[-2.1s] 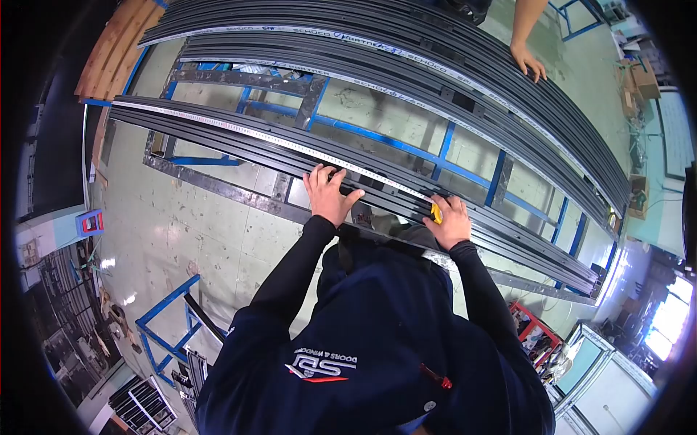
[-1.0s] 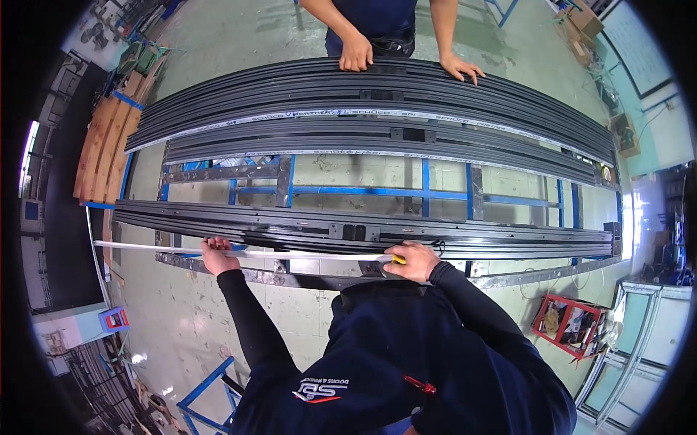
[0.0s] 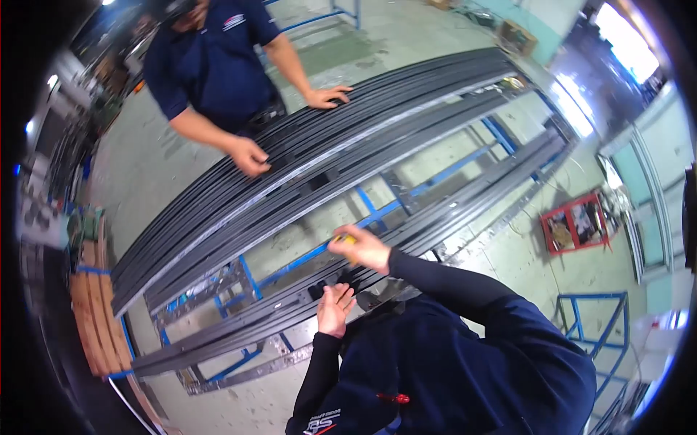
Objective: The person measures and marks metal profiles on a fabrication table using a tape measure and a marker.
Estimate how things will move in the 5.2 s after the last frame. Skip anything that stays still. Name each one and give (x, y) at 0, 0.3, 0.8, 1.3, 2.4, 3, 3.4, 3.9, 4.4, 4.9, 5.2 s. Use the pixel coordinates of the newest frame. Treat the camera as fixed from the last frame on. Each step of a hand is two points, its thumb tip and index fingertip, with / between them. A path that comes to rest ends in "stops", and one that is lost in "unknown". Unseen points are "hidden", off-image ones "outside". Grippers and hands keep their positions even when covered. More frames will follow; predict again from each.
yellow tape measure: (345, 239) (366, 293) (422, 264) (466, 240) (266, 133) (266, 133) (266, 133) hidden hidden hidden hidden
left hand: (325, 287)/(340, 286) (355, 276)/(376, 276) (403, 272)/(398, 267) (378, 289)/(358, 255) (307, 299)/(269, 297) (285, 299)/(261, 294) (282, 299)/(260, 293) unknown
right hand: (331, 245)/(333, 238) (369, 306)/(363, 272) (423, 271)/(426, 265) (471, 241)/(467, 240) (427, 220)/(431, 205) (415, 216)/(422, 205) (416, 216)/(424, 204) (415, 215)/(424, 204) (411, 214)/(419, 204) (474, 225)/(489, 214) (522, 291)/(530, 287)

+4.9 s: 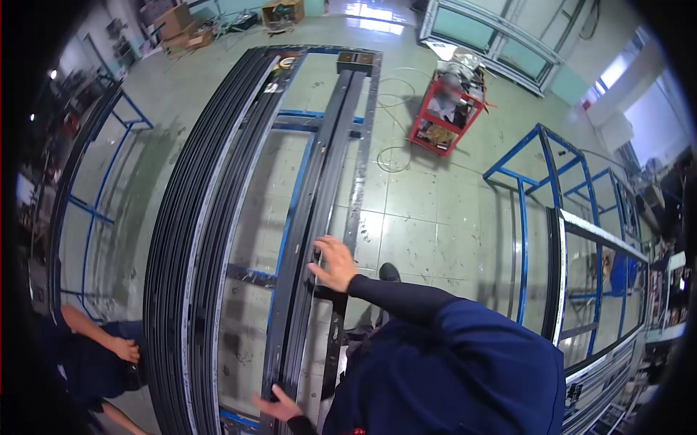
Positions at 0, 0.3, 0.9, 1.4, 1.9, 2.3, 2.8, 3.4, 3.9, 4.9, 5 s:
teal air blow gun with hose: hidden hidden hidden hidden hidden hidden (409, 55) (429, 106) (389, 66) (314, 248) (305, 290)
left hand: (273, 388)/(254, 394) (356, 249)/(344, 242) (418, 148)/(414, 152) (396, 69)/(393, 69) (383, 59)/(369, 47) (382, 61)/(367, 50) (383, 53)/(371, 46) (424, 105)/(429, 119) (385, 99)/(377, 104) (496, 242)/(495, 240) (492, 263)/(490, 262)
right hand: (313, 266)/(318, 243) (431, 243)/(435, 230) (446, 139)/(445, 139) (423, 71)/(423, 73) (411, 70)/(419, 72) (427, 78)/(435, 81) (399, 38)/(399, 42) (413, 85)/(408, 76) (395, 68)/(387, 63) (327, 244)/(315, 240) (311, 288)/(296, 282)

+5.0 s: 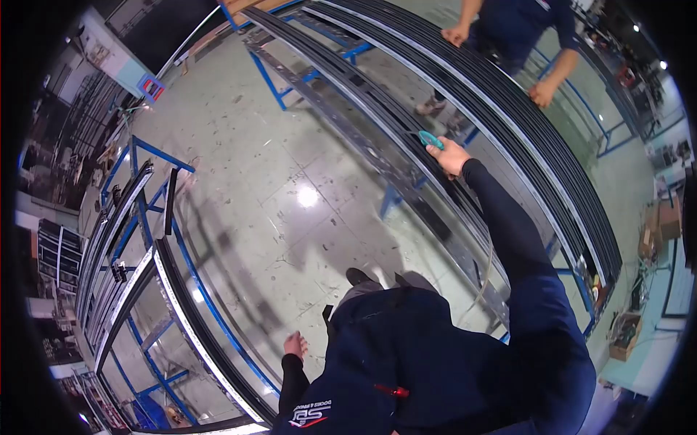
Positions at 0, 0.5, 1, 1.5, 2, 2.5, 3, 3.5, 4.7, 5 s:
teal air blow gun with hose: (431, 140) (331, 52) (287, 18) (260, 12) (240, 1) (238, 1) (232, 0) outside (242, 0) (235, 4)
left hand: (296, 332)/(298, 333) (237, 195)/(239, 199) (224, 207)/(227, 215) (175, 115)/(176, 119) (188, 82)/(189, 87) (186, 76)/(188, 80) outside outside (275, 2)/(280, 3) (272, 3)/(277, 5)
right hand: (431, 142)/(440, 141) (329, 57)/(340, 54) (281, 22)/(290, 24) (256, 15)/(264, 16) (237, 3)/(243, 3) (234, 2)/(241, 1) (228, 1)/(231, 2) outside outside/(242, 2) (235, 2)/(234, 6)

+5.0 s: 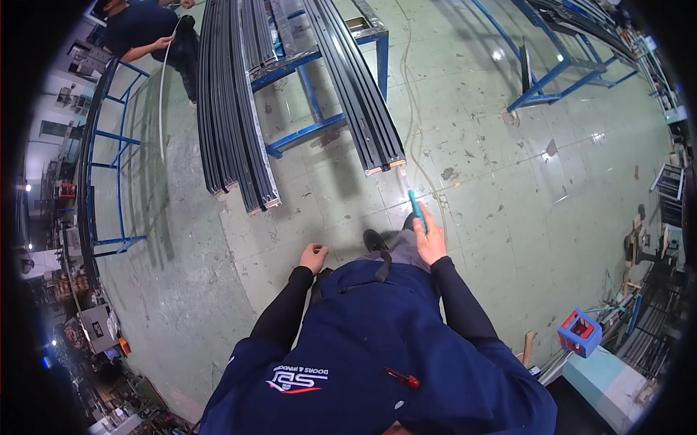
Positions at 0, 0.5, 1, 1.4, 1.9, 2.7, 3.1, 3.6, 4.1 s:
teal air blow gun with hose: (417, 210) (411, 209) (411, 209) (369, 229) (284, 247) (249, 260) (244, 258) (249, 255) (317, 279)
left hand: (325, 248)/(319, 247) (330, 245)/(323, 243) (351, 174)/(353, 179) (287, 198)/(303, 206) (236, 204)/(250, 202) (243, 204)/(252, 206) (243, 204)/(253, 208) (242, 202)/(252, 208) (229, 203)/(247, 207)
right hand: (416, 221)/(421, 203) (412, 224)/(416, 205) (407, 227)/(414, 209) (373, 242)/(375, 220) (290, 256)/(293, 237) (249, 271)/(256, 253) (244, 269)/(251, 251) (249, 266)/(257, 249) (310, 281)/(317, 271)

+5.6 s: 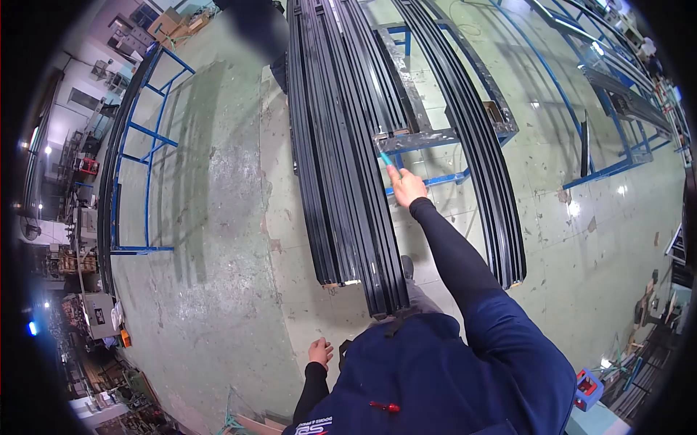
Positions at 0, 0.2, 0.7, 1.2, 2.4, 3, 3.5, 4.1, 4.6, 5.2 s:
teal air blow gun with hose: (387, 161) (417, 153) (401, 154) (402, 156) (406, 363) (348, 329) (350, 329) (350, 327) (340, 326) (352, 336)
left hand: (322, 338)/(323, 340) (326, 329)/(327, 330) (316, 318)/(317, 319) (316, 319)/(317, 321) (374, 306)/(381, 305) (317, 274)/(328, 273) (317, 276)/(327, 276) (316, 276)/(325, 276) (317, 277)/(326, 277) (323, 286)/(343, 289)
right hand: (391, 165)/(401, 173) (416, 158)/(421, 169) (402, 160)/(407, 173) (401, 166)/(407, 177) (403, 373)/(397, 372) (349, 341)/(356, 340) (353, 342)/(358, 342) (350, 339)/(354, 340) (344, 339)/(352, 340) (357, 349)/(361, 347)

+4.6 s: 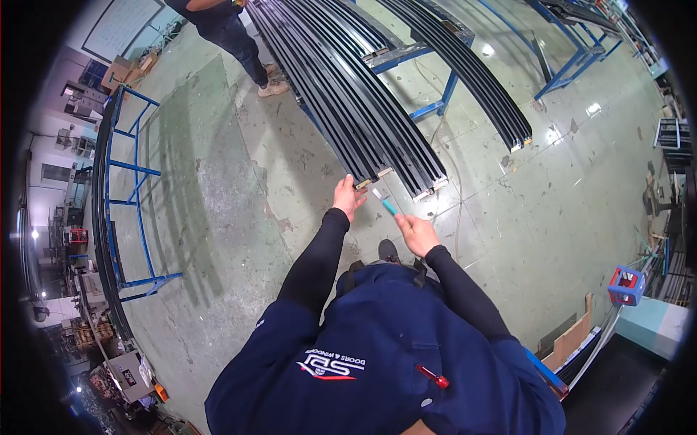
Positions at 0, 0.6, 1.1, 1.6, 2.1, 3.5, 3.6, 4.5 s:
teal air blow gun with hose: (390, 208) (406, 214) (464, 226) (538, 205) (552, 174) (384, 61) (387, 58) (398, 44)
left hand: (349, 175)/(356, 178) (358, 175)/(377, 186) (405, 170)/(414, 179) (414, 177)/(421, 187) (412, 177)/(414, 184) (356, 285)/(357, 293) (355, 283)/(358, 291) (357, 259)/(358, 265)
right hand: (400, 215)/(406, 225) (417, 221)/(418, 229) (465, 237)/(460, 250) (542, 209)/(525, 220) (556, 181)/(546, 193) (393, 60)/(398, 75) (392, 59)/(399, 73) (403, 43)/(406, 61)

